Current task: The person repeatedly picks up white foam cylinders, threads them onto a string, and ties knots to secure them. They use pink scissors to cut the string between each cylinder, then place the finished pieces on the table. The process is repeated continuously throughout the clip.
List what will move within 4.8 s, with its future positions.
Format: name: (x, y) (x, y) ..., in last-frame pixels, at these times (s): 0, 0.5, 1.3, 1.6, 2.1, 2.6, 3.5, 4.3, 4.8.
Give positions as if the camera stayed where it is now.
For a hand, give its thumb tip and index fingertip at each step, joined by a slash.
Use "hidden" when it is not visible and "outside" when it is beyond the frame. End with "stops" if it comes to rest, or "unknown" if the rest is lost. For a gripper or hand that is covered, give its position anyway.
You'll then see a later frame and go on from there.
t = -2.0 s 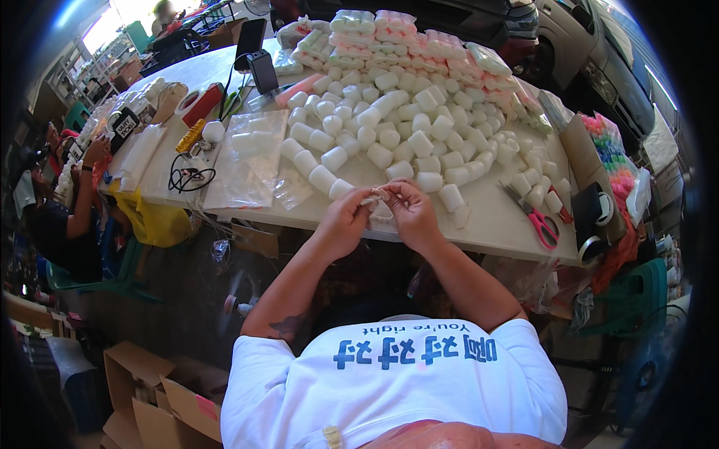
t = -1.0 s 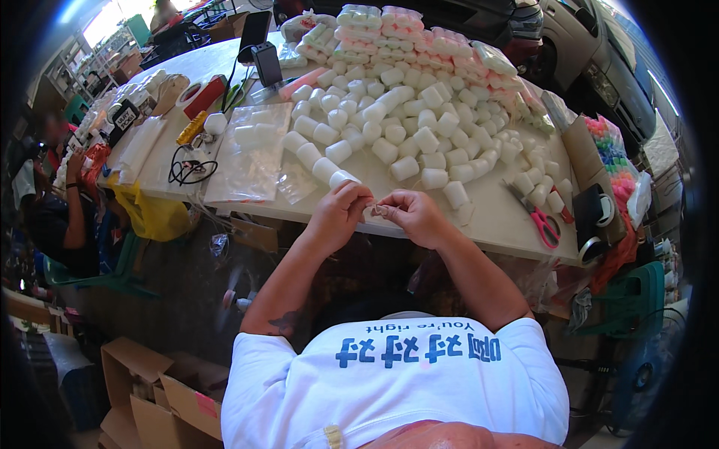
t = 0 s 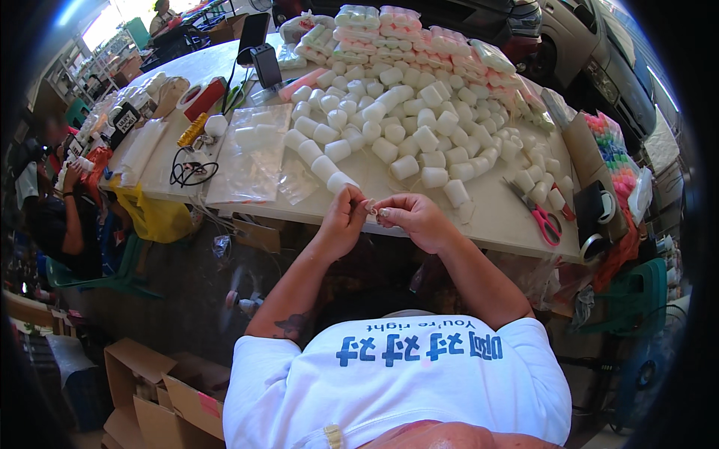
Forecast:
pink-handled scissors: (539, 214) (539, 214) (539, 214) (539, 214) (539, 214) (539, 214) (539, 214) (537, 214) (533, 228)
white foam cylinder: (340, 184) (340, 185) (337, 184) (337, 184) (338, 184) (338, 185) (346, 188) (372, 181) (374, 185)
left hand: (365, 203)/(362, 202) (368, 202)/(359, 207) (363, 195)/(359, 200) (365, 195)/(360, 199) (362, 194)/(363, 201) (368, 198)/(366, 202) (324, 205)/(347, 178) (384, 192)/(375, 164) (386, 194)/(380, 164)
right hand: (381, 212)/(372, 210) (380, 211)/(377, 208) (383, 204)/(380, 202) (377, 204)/(375, 203) (383, 202)/(383, 196) (378, 208)/(378, 199) (398, 207)/(398, 202) (549, 234)/(551, 220) (541, 257)/(540, 232)

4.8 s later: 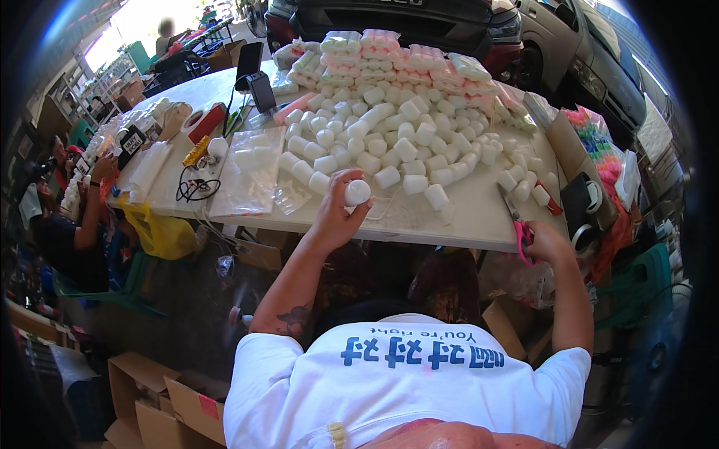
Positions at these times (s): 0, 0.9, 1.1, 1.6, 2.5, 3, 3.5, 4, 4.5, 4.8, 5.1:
pink-handled scissors: (519, 226) (455, 164) (418, 153) (374, 242) (502, 219) (522, 211) stops
white foam cylinder: (357, 193) (347, 194) (349, 189) (301, 177) (355, 125) hidden hidden hidden hidden hidden hidden
white foam cylinder: (319, 183) (319, 183) (319, 183) (319, 183) (319, 183) (319, 183) (326, 178) (356, 208) (353, 213) (313, 197) (346, 204)
left hand: (369, 200)/(361, 174) (359, 196)/(346, 181) (359, 191)/(347, 176) (299, 165)/(305, 153) (351, 105)/(346, 108) (280, 170)/(291, 148) (303, 183)/(315, 160) (309, 197)/(316, 167) (355, 221)/(354, 196) (329, 203)/(318, 185) (358, 212)/(352, 190)
right hand: (530, 254)/(528, 229) (400, 183)/(415, 143) (385, 180)/(399, 150) (383, 256)/(365, 248) (503, 231)/(505, 214) (443, 213)/(441, 194) (349, 191)/(348, 189) (397, 227)/(394, 225) (392, 220)/(383, 215) (363, 244)/(364, 210) (385, 222)/(388, 194)

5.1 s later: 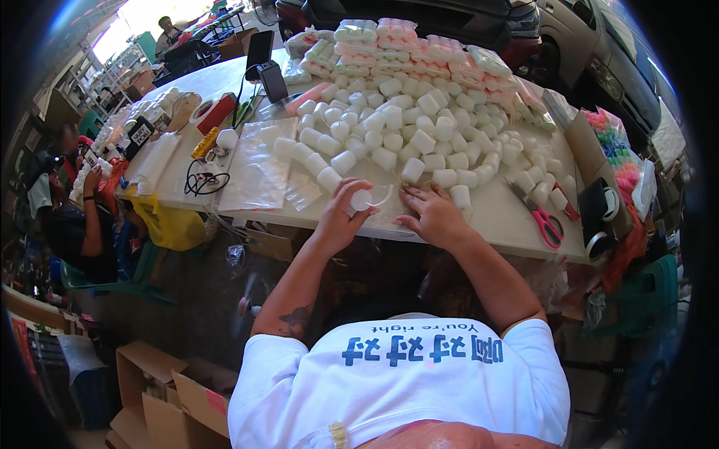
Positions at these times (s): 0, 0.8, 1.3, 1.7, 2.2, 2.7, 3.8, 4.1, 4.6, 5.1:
white foam cylinder: (361, 201) (377, 210) (377, 200) (379, 199) (381, 197) hidden hidden hidden hidden hidden
left hand: (373, 210)/(367, 187) (386, 221)/(386, 195) (399, 214)/(401, 188) (408, 205)/(410, 201) (414, 218)/(412, 204) (401, 207)/(400, 207) (392, 210)/(388, 208) (383, 200)/(384, 197) (385, 198)/(385, 198) (388, 206)/(380, 204)
right hand: (400, 221)/(404, 192) (414, 209)/(409, 207) (421, 208)/(418, 205) (417, 212)/(415, 205) (423, 208)/(423, 203) (412, 217)/(405, 217) (408, 216)/(406, 214) (396, 211)/(389, 209) (391, 209)/(393, 205) (398, 218)/(391, 214)

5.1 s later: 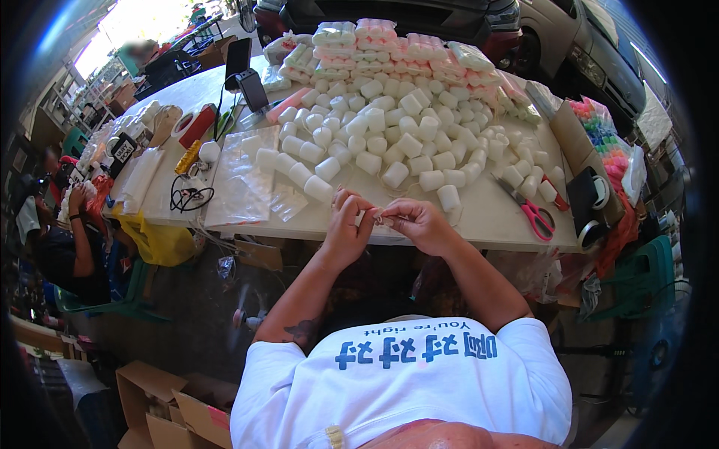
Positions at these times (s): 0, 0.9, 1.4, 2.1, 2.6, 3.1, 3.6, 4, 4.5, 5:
pink-handled scissors: (530, 210) (530, 210) (530, 210) (530, 210) (528, 209) (522, 222) (448, 233) (512, 209) (463, 188) (374, 249)
white foam cylinder: hidden hidden hidden (369, 206) (374, 197) (384, 207) (383, 204) (380, 204) (347, 188) (298, 177)
left hand: (375, 212)/(368, 210) (374, 208)/(366, 215) (378, 212)/(370, 216) (379, 222)/(369, 194) (393, 205)/(379, 181) (401, 213)/(389, 197) (393, 208)/(384, 195) (389, 203)/(383, 191) (367, 185)/(362, 180) (276, 167)/(299, 145)
right hand: (386, 223)/(379, 219) (392, 214)/(394, 209) (387, 219)/(389, 215) (477, 200)/(481, 187) (541, 221)/(543, 206) (530, 241)/(528, 220) (427, 236)/(448, 190) (424, 219)/(446, 179) (419, 228)/(426, 186) (387, 254)/(360, 254)

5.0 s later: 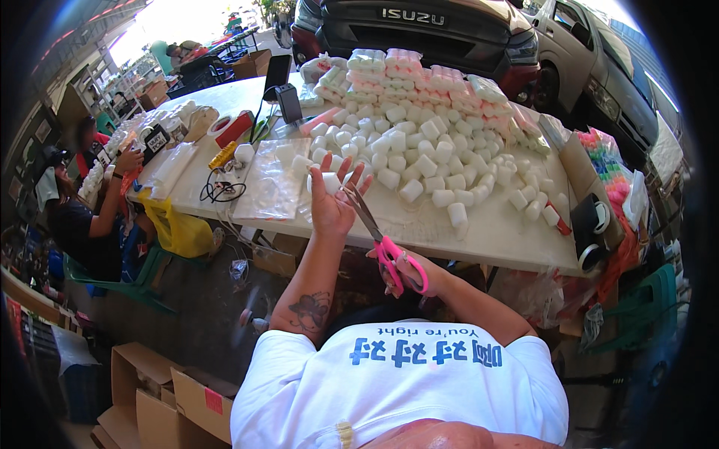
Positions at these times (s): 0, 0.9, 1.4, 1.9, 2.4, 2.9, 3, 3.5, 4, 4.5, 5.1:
pink-handled scissors: (386, 248) (519, 227) stops
white foam cylinder: (341, 198) (341, 198) (350, 203) (367, 210) (370, 218) (366, 216) (365, 216) (366, 217) (361, 210) stops
left hand: (307, 171)/(329, 155) (376, 114)/(371, 103) (338, 210)/(358, 192) (369, 225)/(375, 200) (373, 232)/(382, 205) (366, 229)/(373, 210) (367, 228)/(372, 209) (371, 230)/(373, 210) (410, 226)/(411, 221) (406, 229)/(406, 225) (397, 228)/(400, 221)
right hand: (398, 256)/(373, 257) (527, 243)/(530, 226) (379, 237)/(369, 228) (390, 206)/(379, 200) (407, 234)/(405, 231) (421, 238)/(418, 235) (419, 237)/(414, 231) (421, 229)/(415, 224) (420, 230)/(414, 226) (423, 230)/(421, 226) (409, 226)/(404, 229)

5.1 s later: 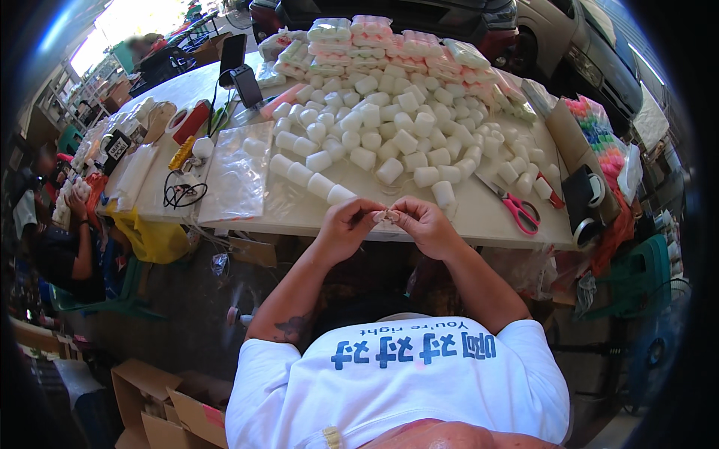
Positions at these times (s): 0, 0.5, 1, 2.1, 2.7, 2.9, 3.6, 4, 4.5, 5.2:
pink-handled scissors: (512, 204) (512, 204) (512, 204) (512, 204) (512, 204) (512, 204) (512, 204) (510, 203) (508, 220) (544, 213)
white foam cylinder: (340, 196) (340, 198) (336, 195) (338, 203) (337, 200) (338, 199) (351, 190) (348, 176) (359, 187) (363, 194)
left hand: (377, 215)/(380, 207) (377, 214)/(373, 211) (366, 207)/(371, 198) (368, 217)/(367, 220) (369, 212)/(367, 218) (368, 214)/(364, 221) (345, 203)/(353, 179) (364, 192)/(353, 158) (384, 196)/(364, 170) (381, 197)/(366, 188)
right hand: (391, 213)/(386, 215) (392, 209)/(391, 207) (377, 215)/(370, 216) (379, 229)/(377, 224) (376, 226)/(374, 212) (380, 221)/(381, 215) (460, 204)/(458, 187) (524, 220)/(526, 203) (516, 244)/(517, 217) (427, 211)/(440, 174)

